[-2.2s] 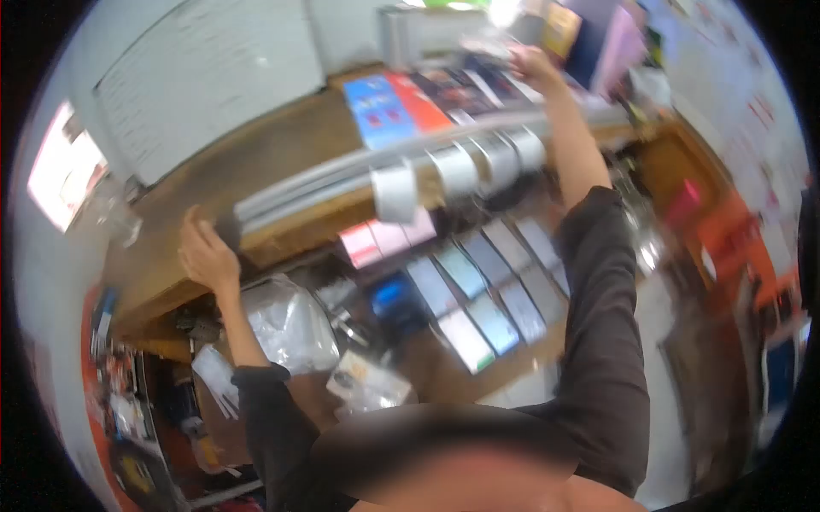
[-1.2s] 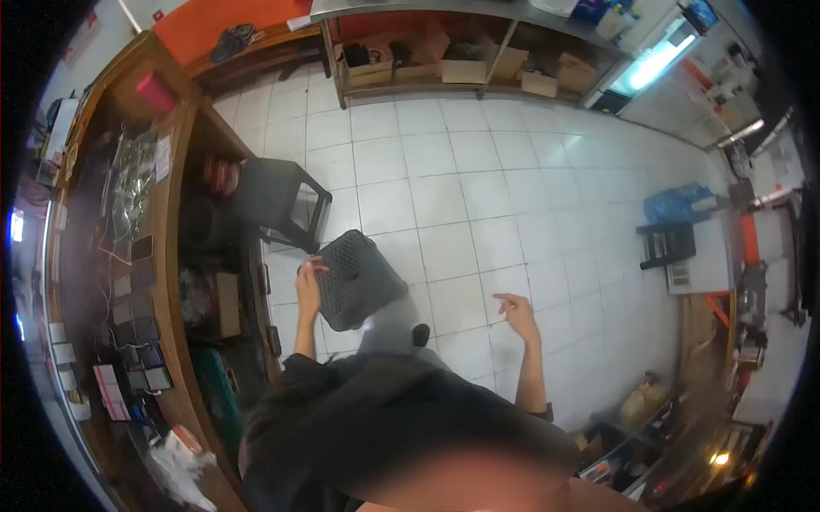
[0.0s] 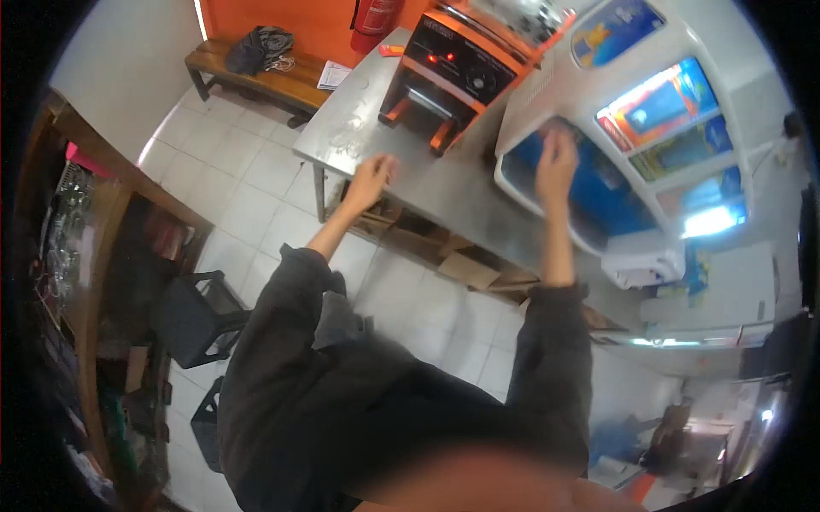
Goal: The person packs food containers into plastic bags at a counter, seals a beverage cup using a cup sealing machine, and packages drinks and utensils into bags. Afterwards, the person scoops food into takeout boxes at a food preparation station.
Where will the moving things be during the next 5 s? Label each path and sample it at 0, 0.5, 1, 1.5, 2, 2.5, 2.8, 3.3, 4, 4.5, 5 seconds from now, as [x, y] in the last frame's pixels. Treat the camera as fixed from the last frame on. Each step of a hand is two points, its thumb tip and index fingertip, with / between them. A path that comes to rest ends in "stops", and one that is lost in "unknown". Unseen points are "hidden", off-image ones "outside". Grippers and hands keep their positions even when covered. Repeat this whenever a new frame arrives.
metal sealer lever with black grip: hidden outside hidden hidden hidden [489, 76] [529, 73] [549, 128] outside outside outside
metal sliding cup tray of sealer: [423, 108] [423, 99] [424, 103] [427, 104] [428, 104] [426, 103] [424, 103] [422, 103] [429, 102] [424, 106] [407, 125]
left hand: [394, 160]/[399, 170] [418, 95]/[413, 97] [414, 99]/[410, 101] [414, 101]/[411, 102] [413, 102]/[409, 101] [416, 96]/[412, 98] [417, 97]/[412, 101] [419, 100]/[414, 103] [421, 92]/[417, 101] [408, 109]/[407, 116] [375, 152]/[376, 160]
right hand: [552, 140]/[548, 138] outside outside outside outside [596, 133]/[571, 126] [584, 128]/[553, 123] [560, 125]/[545, 128] outside outside [493, 11]/outside

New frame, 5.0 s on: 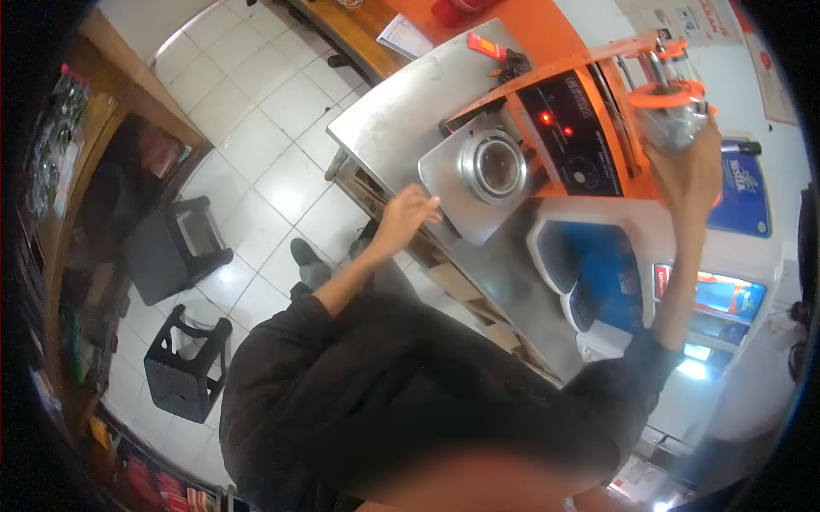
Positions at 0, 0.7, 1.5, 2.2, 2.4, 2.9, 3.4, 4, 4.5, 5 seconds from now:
clear plastic cup of dark drink: [497, 166] [497, 166] [497, 166] [491, 166] [509, 169] [477, 197] outside outside hidden hidden
metal sliding cup tray of sealer: [480, 177] [477, 179] [477, 178] [484, 184] [484, 184] [501, 167] hidden hidden hidden hidden
roll of sealing film with orange ends: [675, 134] [686, 145] [689, 151] [680, 149] [680, 149] [680, 149] hidden hidden hidden hidden
left hand: [435, 199]/[430, 204] [431, 200]/[425, 204] [432, 200]/[425, 205] [469, 181]/[445, 135] [500, 188]/[519, 136] [482, 225]/[457, 176] [281, 500]/[247, 506] outside outside unknown
right hand: [656, 137]/[702, 107] [686, 142]/[722, 122] [701, 161]/[707, 120] [473, 206]/[481, 196] [470, 202]/[477, 190] [461, 209]/[451, 195] [364, 231]/[367, 208] [157, 368]/[153, 363] [140, 489]/[140, 484] [133, 426]/[135, 422]

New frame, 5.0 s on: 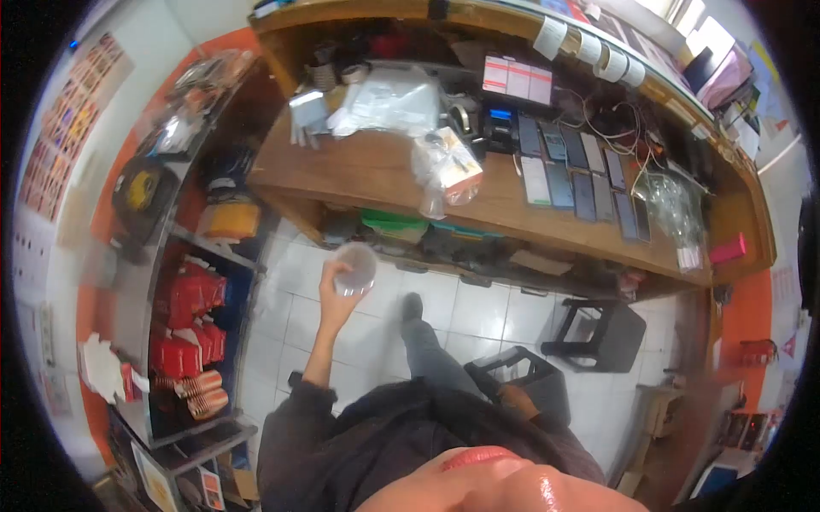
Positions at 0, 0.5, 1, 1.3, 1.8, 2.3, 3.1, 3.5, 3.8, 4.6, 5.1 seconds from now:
clear plastic cup of dark drink: [352, 269] [389, 131] [395, 150] [395, 140] [395, 137] [395, 137] [395, 137] [395, 137] hidden hidden hidden
left hand: [369, 285]/[350, 272] [401, 150]/[384, 139] [402, 167]/[391, 155] [400, 157]/[393, 142] [320, 117]/[317, 114] [313, 115]/[305, 106] [372, 75]/[371, 76] [459, 73]/[467, 88] [542, 209]/[532, 208] [523, 301]/[512, 295] [479, 276]/[474, 273]
right hand: [497, 394]/[496, 392] [505, 170]/[505, 173] [500, 83]/[501, 80] [480, 72]/[481, 68] [356, 93]/[353, 94] [332, 102]/[330, 100] [503, 130]/[501, 139] [520, 265]/[518, 268] [496, 338]/[505, 331] [527, 398]/[531, 394] [555, 379]/[565, 387]

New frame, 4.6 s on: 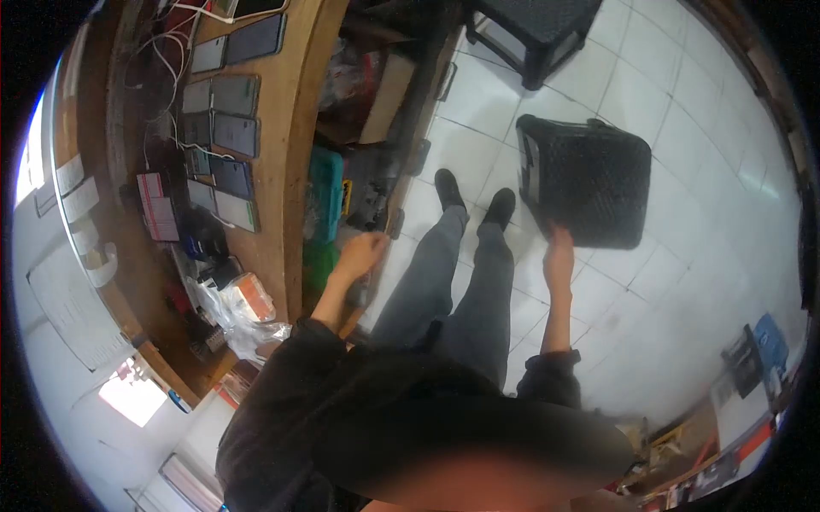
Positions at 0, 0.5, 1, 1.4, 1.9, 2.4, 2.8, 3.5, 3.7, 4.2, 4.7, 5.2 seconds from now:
open cardboard box: [372, 90] [372, 90] [372, 90] [372, 90] [372, 90] [372, 90] [366, 76] [394, 103] [395, 100] [395, 100] [395, 100] [384, 111]
clear bag of white sachets: [343, 74] [343, 74] [343, 74] [343, 74] [343, 74] [343, 74] [343, 74] [343, 74] [375, 91] [380, 104] [393, 120] hidden
left hand: [383, 239]/[376, 249] [371, 238]/[370, 239] [403, 232]/[405, 232] [421, 255]/[408, 235] [427, 259]/[425, 231] [389, 116]/[371, 106] [395, 120]/[392, 123] [427, 138]/[419, 130] [383, 106]/[367, 108] [400, 130]/[402, 130] [438, 151]/[442, 144] [385, 153]/[378, 146]
right hand: [554, 240]/[554, 225] [556, 162]/[578, 148] [554, 161]/[577, 149] [557, 161]/[579, 149] [567, 123]/[576, 118] [564, 122]/[573, 120] [564, 124]/[573, 122] [559, 122]/[570, 122] [560, 122]/[570, 122] [563, 124]/[572, 121] stops

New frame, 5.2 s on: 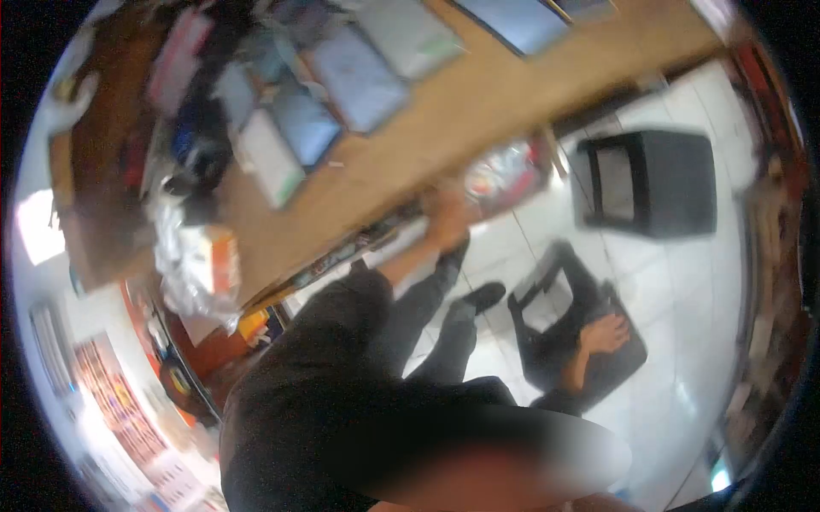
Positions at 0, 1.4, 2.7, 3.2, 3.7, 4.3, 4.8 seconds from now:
small clear plastic bag: hidden [144, 98] [125, 170] [94, 292] [141, 310] [146, 311] [132, 309]
right hand: [613, 315]/[620, 316] [128, 101]/[123, 98] [107, 159]/[114, 157] [79, 276]/[90, 278] [120, 314]/[139, 305] [138, 317]/[155, 311] [125, 303]/[139, 307]

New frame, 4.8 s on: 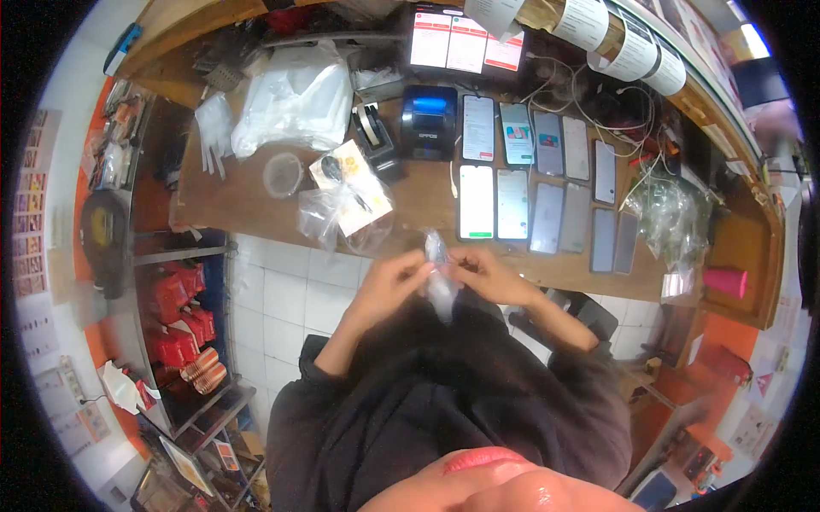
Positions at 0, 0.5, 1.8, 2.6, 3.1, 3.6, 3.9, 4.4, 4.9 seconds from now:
small clear plastic bag: [438, 274] [458, 269] [454, 249] [496, 239] [495, 230] [517, 224] [529, 237] [540, 249] [551, 261]
left hand: [429, 267]/[428, 272] [463, 264]/[466, 264] [453, 263]/[456, 263] [476, 217]/[482, 232] [500, 226]/[501, 232] [526, 239]/[513, 239] [527, 241]/[519, 240] [540, 252]/[525, 254] [524, 266]/[510, 272]
right hand: [444, 269]/[436, 272] [464, 280]/[454, 267] [459, 275]/[446, 257] [504, 222]/[496, 231] [494, 236]/[484, 232] [522, 228]/[525, 228] [537, 238]/[533, 236] [546, 247]/[544, 244] [581, 258]/[580, 263]

